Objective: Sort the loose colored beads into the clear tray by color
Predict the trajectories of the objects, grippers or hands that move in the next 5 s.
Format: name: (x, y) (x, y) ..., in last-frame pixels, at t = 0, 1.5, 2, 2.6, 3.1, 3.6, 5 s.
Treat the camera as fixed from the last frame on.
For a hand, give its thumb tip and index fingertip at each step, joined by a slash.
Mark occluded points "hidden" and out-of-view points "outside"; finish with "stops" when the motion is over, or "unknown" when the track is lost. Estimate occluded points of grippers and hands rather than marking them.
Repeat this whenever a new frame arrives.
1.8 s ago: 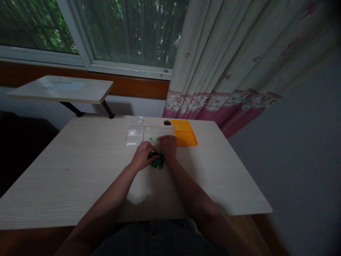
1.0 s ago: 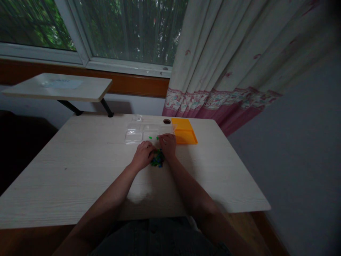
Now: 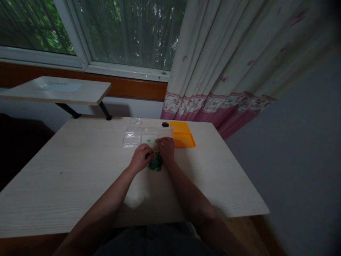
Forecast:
small green bead: hidden (149, 146) (158, 140) (156, 140) stops
left hand: (154, 154)/(154, 153) (146, 146)/(147, 144) (152, 155)/(151, 153) (152, 158)/(152, 154) (151, 158)/(152, 155) (149, 158)/(152, 155) (151, 156)/(152, 155)
right hand: (158, 140)/(157, 140) (151, 147)/(150, 147) (161, 140)/(160, 140) (158, 140)/(157, 139) stops

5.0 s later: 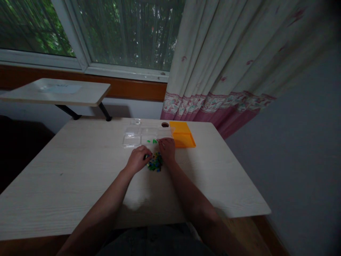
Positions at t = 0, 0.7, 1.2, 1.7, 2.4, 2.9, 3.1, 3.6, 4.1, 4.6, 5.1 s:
small green bead: (151, 156) (146, 147) (147, 148) (155, 142) (155, 141) (154, 141) (154, 141) hidden hidden hidden hidden
left hand: (151, 156)/(152, 156) (145, 145)/(145, 149) (146, 146)/(146, 151) (143, 149)/(144, 149) (142, 156)/(145, 153) (142, 156)/(145, 153) (143, 156)/(146, 153) (143, 154)/(146, 152) (145, 155)/(147, 153) (145, 148)/(145, 150) (144, 146)/(145, 150)
right hand: (159, 140)/(157, 141) (149, 150)/(147, 146) (149, 149)/(147, 148) (157, 142)/(155, 142) (156, 141)/(155, 140) (159, 140)/(157, 138) (159, 140)/(156, 138) (159, 140)/(157, 139) (158, 140)/(156, 139) (157, 142)/(154, 141) (148, 149)/(146, 147)

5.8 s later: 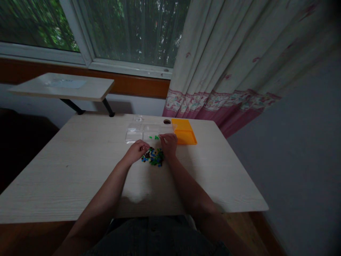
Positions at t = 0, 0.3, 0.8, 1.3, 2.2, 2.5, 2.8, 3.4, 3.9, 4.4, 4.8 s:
small green bead: hidden hidden hidden hidden hidden hidden (151, 150) (148, 142) (149, 143) (158, 138) (156, 139)
left hand: (148, 148)/(149, 148) (148, 152)/(151, 149) (150, 152)/(151, 151) (148, 150)/(152, 150) (150, 153)/(153, 151) (151, 153)/(152, 151) (152, 150)/(151, 149) (146, 141)/(147, 144) (147, 142)/(147, 146) (147, 149)/(149, 147) (148, 150)/(150, 148)
right hand: (160, 136)/(159, 136) (160, 136)/(159, 136) (160, 136)/(159, 135) (160, 136)/(159, 136) (160, 136)/(158, 136) (160, 136)/(158, 136) (160, 136)/(158, 136) (150, 145)/(148, 142) (151, 144)/(150, 144) (160, 137)/(159, 137) (159, 137)/(158, 138)

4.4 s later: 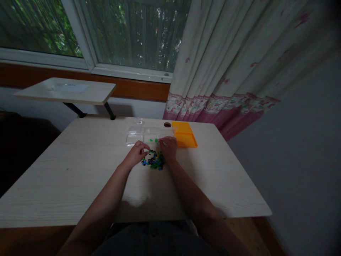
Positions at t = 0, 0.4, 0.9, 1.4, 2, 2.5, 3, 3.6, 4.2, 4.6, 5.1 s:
small green bead: hidden (150, 151) (150, 147) (149, 146) (159, 140) (158, 141) hidden hidden hidden hidden hidden
left hand: (148, 152)/(150, 149) (149, 153)/(151, 151) (149, 147)/(147, 148) (147, 145)/(147, 148) (147, 144)/(147, 147) (148, 146)/(148, 147) (152, 157)/(153, 152) (160, 163)/(158, 151) (149, 161)/(152, 156) (152, 163)/(151, 158) (152, 163)/(151, 160)
right hand: (160, 139)/(160, 140) (159, 140)/(159, 141) (158, 141)/(157, 141) (150, 148)/(149, 147) (161, 140)/(159, 140) (161, 139)/(160, 137) stops

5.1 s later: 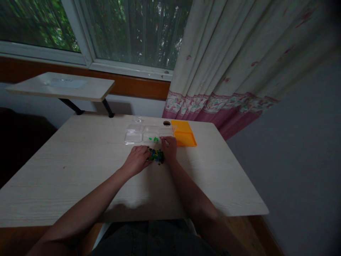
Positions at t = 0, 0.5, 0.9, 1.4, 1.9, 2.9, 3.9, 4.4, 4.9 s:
small green bead: hidden hidden hidden (148, 150) (148, 146) (158, 137) (157, 139) hidden hidden
left hand: (151, 161)/(150, 159) (150, 161)/(149, 158) (150, 160)/(149, 159) (147, 151)/(148, 151) (145, 149)/(147, 148) (144, 148)/(147, 147) (149, 157)/(150, 154) stops
right hand: (163, 138)/(161, 138) (162, 138)/(160, 139) (162, 138)/(160, 139) (157, 142)/(155, 143) (149, 148)/(149, 147) (160, 139)/(159, 137) stops

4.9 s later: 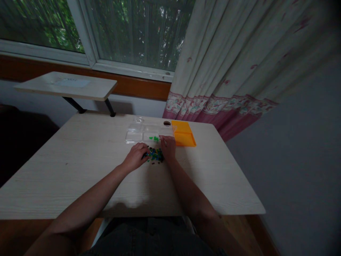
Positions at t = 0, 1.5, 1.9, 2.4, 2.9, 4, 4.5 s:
small green bead: hidden hidden (149, 152) (156, 167) (160, 177) (147, 145) (146, 144)
left hand: (149, 157)/(150, 154) (149, 157)/(150, 154) (149, 153)/(150, 151) (145, 145)/(144, 146) (158, 175)/(159, 167) (145, 145)/(144, 146) (145, 144)/(144, 142)
right hand: (161, 138)/(159, 137) (161, 138)/(159, 137) (161, 138)/(159, 137) (153, 145)/(151, 143) (154, 142)/(153, 142) (158, 140)/(156, 140) (150, 146)/(149, 143)

